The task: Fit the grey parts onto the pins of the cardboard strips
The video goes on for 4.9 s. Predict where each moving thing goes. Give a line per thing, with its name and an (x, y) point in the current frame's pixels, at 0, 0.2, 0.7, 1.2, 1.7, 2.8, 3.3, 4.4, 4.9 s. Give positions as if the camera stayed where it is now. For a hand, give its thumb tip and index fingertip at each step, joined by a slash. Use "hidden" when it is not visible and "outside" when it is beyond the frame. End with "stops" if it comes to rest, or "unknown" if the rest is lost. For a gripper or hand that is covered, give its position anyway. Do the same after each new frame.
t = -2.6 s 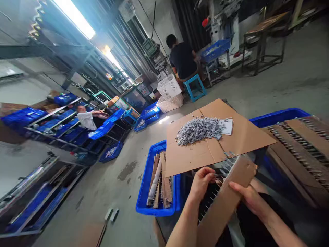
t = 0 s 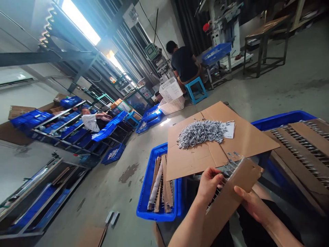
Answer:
left hand: (224, 176)/(220, 175) (220, 166)/(218, 166) (209, 142)/(211, 142) (209, 140)/(210, 141) (208, 143)/(210, 144) (219, 176)/(219, 177) (219, 177)/(218, 177) (222, 174)/(221, 174) (205, 148)/(206, 147)

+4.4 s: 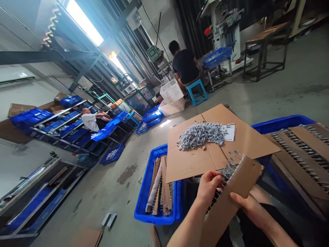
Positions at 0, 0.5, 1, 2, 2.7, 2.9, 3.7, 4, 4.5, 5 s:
left hand: (221, 176)/(221, 177) (205, 150)/(206, 149) (208, 165)/(209, 163) (222, 178)/(220, 178) (224, 177)/(222, 178) (217, 168)/(216, 168) (194, 149)/(194, 147) (193, 151)/(195, 148) (197, 159)/(200, 157) (217, 177)/(214, 178)

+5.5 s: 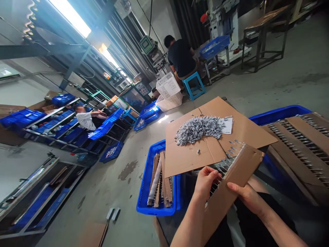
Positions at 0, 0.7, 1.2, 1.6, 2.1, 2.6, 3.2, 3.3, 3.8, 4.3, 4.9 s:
left hand: (218, 170)/(215, 174) (219, 171)/(215, 174) (222, 171)/(218, 174) (201, 153)/(201, 153) (211, 168)/(211, 169) (217, 172)/(213, 176) (219, 174)/(215, 179) (219, 173)/(215, 178) (210, 159)/(207, 160) (192, 145)/(194, 145) (195, 151)/(196, 150)

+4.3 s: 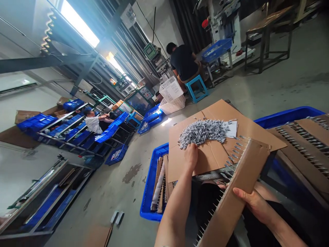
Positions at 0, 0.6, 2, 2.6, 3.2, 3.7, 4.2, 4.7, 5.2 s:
left hand: (196, 149)/(198, 148) (199, 155)/(200, 153) (221, 181)/(218, 179) (227, 182)/(223, 184) (217, 168)/(215, 169) (197, 148)/(198, 147) (217, 175)/(216, 176) (221, 178)/(219, 180) (220, 179)/(218, 180)

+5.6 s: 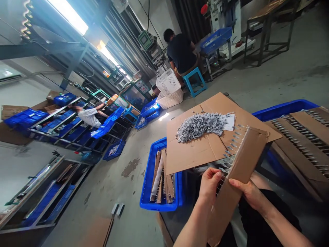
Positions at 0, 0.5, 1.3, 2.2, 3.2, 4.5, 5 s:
left hand: (222, 173)/(220, 175) (220, 169)/(219, 170) (207, 158)/(205, 158) (213, 167)/(212, 169) (220, 169)/(219, 170) (224, 171)/(224, 172) (228, 179)/(226, 177)
right hand: (231, 179)/(229, 178) (229, 179)/(222, 176) (231, 177)/(222, 175) (235, 187)/(226, 180) (233, 185)/(223, 178) (232, 176)/(230, 176) (233, 172)/(233, 173)

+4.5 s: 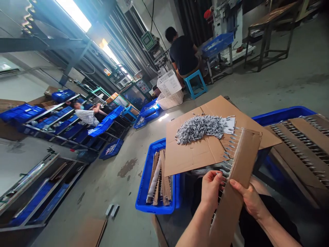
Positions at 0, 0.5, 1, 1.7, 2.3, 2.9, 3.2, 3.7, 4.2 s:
cardboard strip with pins: (235, 185) (233, 182) (234, 177) (233, 179) (241, 174) (237, 182) (236, 183) stops
left hand: (223, 174)/(222, 175) (226, 183)/(224, 180) unknown

